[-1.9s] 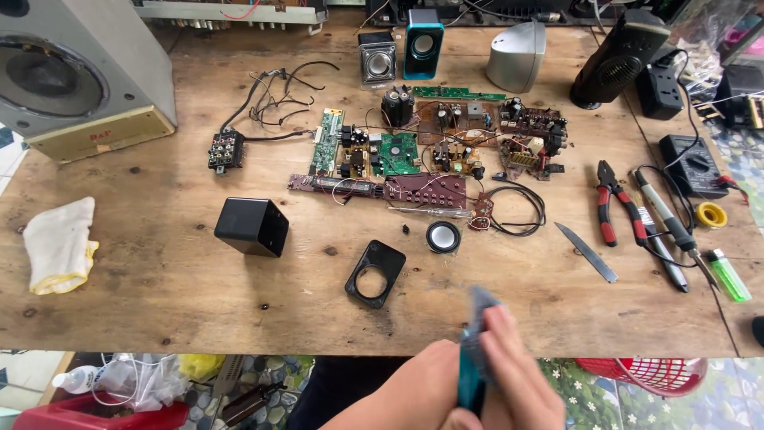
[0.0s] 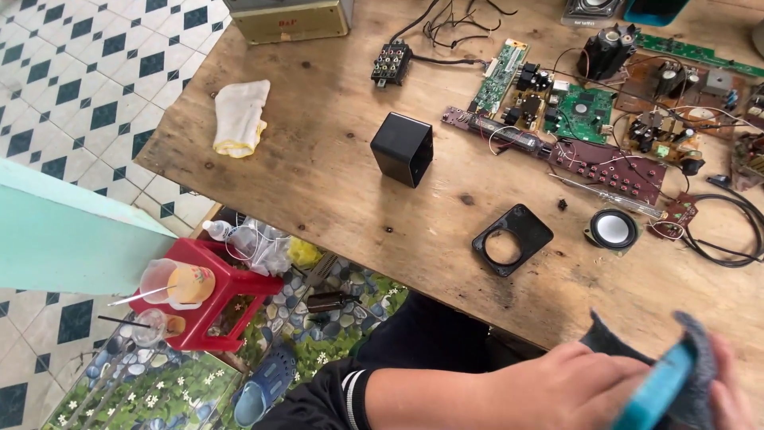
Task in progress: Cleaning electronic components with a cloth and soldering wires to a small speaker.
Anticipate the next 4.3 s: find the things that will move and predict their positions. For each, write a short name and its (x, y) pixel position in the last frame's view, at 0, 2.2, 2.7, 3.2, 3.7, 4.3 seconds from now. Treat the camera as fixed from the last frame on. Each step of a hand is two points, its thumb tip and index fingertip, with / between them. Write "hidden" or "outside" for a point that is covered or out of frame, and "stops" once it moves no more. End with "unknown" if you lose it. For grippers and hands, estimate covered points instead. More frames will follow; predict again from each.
turquoise plastic speaker frame: (657, 388) hidden hidden hidden (564, 274) (655, 394)
gray cleaning cloth: (680, 376) (667, 332) (698, 378) outside (621, 361) (720, 417)
right hand: (647, 370)/(690, 364) (636, 420)/(629, 358) (596, 406)/(600, 348) (735, 420)/(699, 361) (559, 397)/(517, 343) (743, 414)/outside

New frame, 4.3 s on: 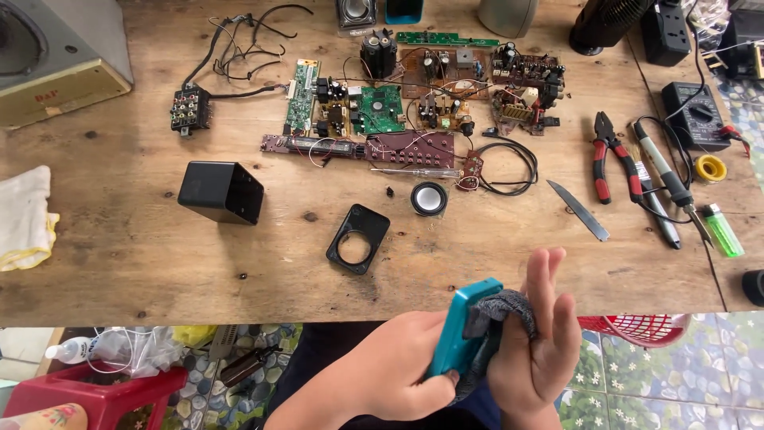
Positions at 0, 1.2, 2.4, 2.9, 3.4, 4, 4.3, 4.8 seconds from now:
turquoise plastic speaker frame: (460, 331) (457, 294) (384, 278) (188, 267) (224, 252) (223, 243) stops
gray cleaning cloth: (495, 328) (476, 338) (451, 389) (479, 303) (466, 310) (466, 309) (460, 306) (462, 300)
left hand: (449, 375)/(449, 358) (418, 301)/(413, 242) (403, 320)/(347, 247) (232, 275)/(157, 253) (223, 268)/(195, 235) (308, 302)/(287, 302) (380, 264)/(332, 225) (355, 258)/(329, 257)
right hand: (518, 315)/(561, 307) (490, 292)/(505, 255) (529, 405)/(512, 406) (537, 241)/(540, 236) (507, 230)/(509, 224) (501, 234)/(507, 224) (452, 271)/(478, 232) (469, 291)/(454, 257)

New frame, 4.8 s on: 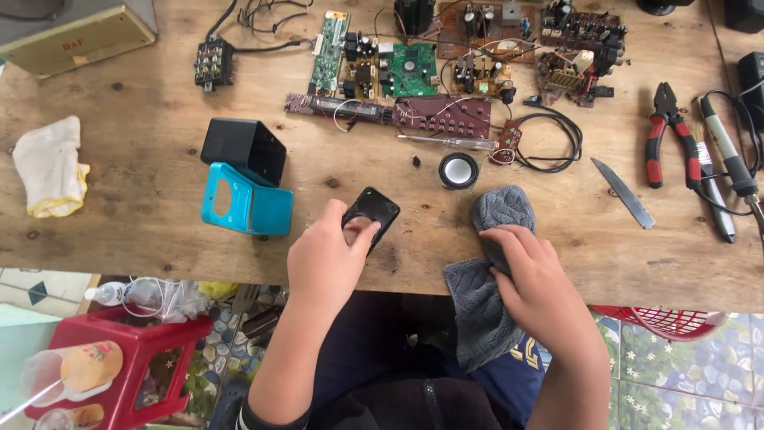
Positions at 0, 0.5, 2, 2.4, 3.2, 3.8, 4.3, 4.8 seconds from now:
gray cleaning cloth: (487, 281) (517, 296) (427, 300) (426, 299) (443, 300) (417, 262) (422, 251) (470, 283)
black faceplate with round hole: (371, 215) (408, 231) (426, 233) (438, 237) (433, 249) hidden hidden (420, 294)
left hand: (377, 229)/(350, 227) (401, 235)/(419, 213) (412, 254)/(436, 214) (408, 248)/(441, 218) (424, 241)/(439, 224) (389, 242)/(432, 236) (400, 262)/(420, 214) (397, 311)/(422, 256)
right hand: (495, 273)/(482, 236) (550, 287)/(564, 252) (422, 270)/(423, 270) (434, 286)/(423, 292) (446, 295)/(437, 301) (414, 282)/(411, 266) (429, 277)/(420, 252) (454, 288)/(460, 283)

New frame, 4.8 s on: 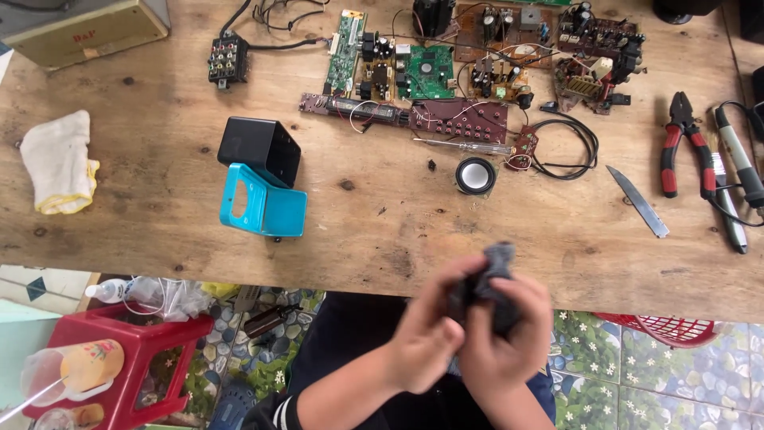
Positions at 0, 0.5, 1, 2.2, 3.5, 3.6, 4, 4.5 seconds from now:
gray cleaning cloth: (495, 287) (478, 291) (466, 283) (494, 273) (438, 284) (394, 289) (421, 322) (643, 300)
black faceplate with round hole: (460, 299) (434, 303) (421, 298) (467, 289) (383, 256) (362, 252) (348, 252) (360, 242)
left hand: (428, 315)/(451, 259) (413, 344)/(450, 267) (389, 323)/(435, 248) (435, 291)/(478, 240) (340, 241)/(390, 194) (318, 249)/(360, 195) (298, 247)/(334, 190) (310, 235)/(351, 182)
right hand: (479, 292)/(486, 286) (472, 301)/(477, 290) (466, 298)/(455, 297) (497, 276)/(486, 269) (483, 267)/(462, 259) (423, 298)/(394, 297) (438, 294)/(419, 306) outside

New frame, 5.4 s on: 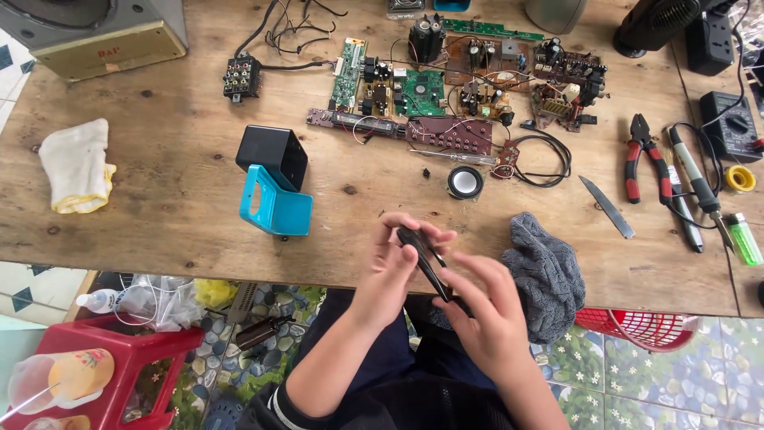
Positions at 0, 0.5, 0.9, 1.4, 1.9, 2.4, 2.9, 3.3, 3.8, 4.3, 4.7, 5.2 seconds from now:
gray cleaning cloth: (543, 277) (543, 277) (543, 277) (543, 277) (543, 277) (543, 277) (543, 277) (543, 277) (503, 269) (433, 260) (435, 263) (427, 262)
black faceplate with round hole: (425, 263) (428, 217) (307, 195) (289, 205) stops
small round speaker driver: (464, 183) (464, 183) (464, 183) (464, 183) (464, 183) (464, 183) (445, 197) (412, 227) (418, 229) (415, 250) stops
left hand: (412, 253)/(415, 231) (406, 220)/(417, 209) (379, 203)/(397, 190) (376, 203)/(391, 190) (372, 202)/(385, 191) (376, 205)/(393, 193) (400, 214)/(411, 198) (405, 215)/(423, 205) (402, 210)/(433, 207) (423, 231)/(440, 245) (423, 241)/(432, 246) (424, 234)/(436, 244)
right hand: (438, 298)/(443, 271) (462, 232)/(463, 214) (328, 176)/(312, 174) (299, 180)/(287, 171) (466, 182)/(484, 163) (446, 200)/(469, 191) (444, 216)/(457, 208) (436, 254)/(431, 219) (507, 257)/(511, 232) (439, 271)/(439, 250) (441, 278)/(441, 256) (435, 278)/(427, 252)

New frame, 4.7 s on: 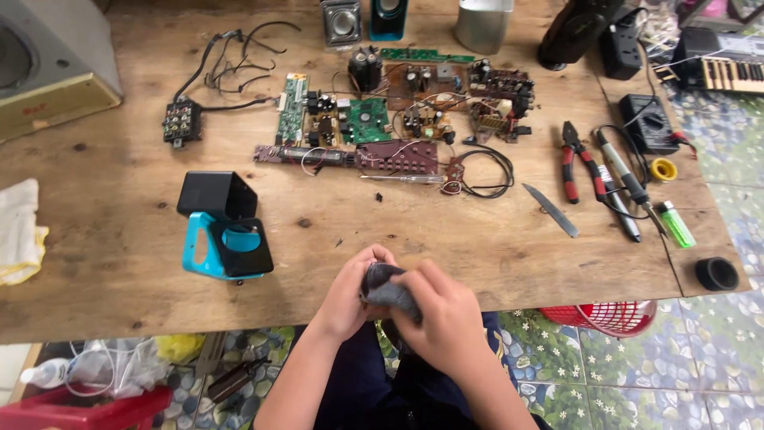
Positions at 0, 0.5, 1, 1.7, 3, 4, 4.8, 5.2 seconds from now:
gray cleaning cloth: (389, 290) (379, 290) (378, 296) (401, 293) (405, 283) (388, 286) (376, 291) (368, 294)
small round speaker driver: (374, 277) (376, 276) (377, 274) (383, 261) (383, 282) (370, 287) (373, 272) (366, 268)
left hand: (378, 268)/(387, 272) (378, 260)/(392, 269) (379, 264)/(395, 272) (371, 252)/(393, 240) (381, 261)/(399, 259) (362, 250)/(388, 267) (365, 251)/(372, 260) (331, 253)/(358, 253)
right hand: (398, 304)/(394, 282) (391, 305)/(379, 281) (385, 306)/(378, 295) (413, 301)/(402, 282) (397, 285)/(403, 266) (389, 290)/(387, 274) (379, 292)/(382, 286) (367, 299)/(371, 293)

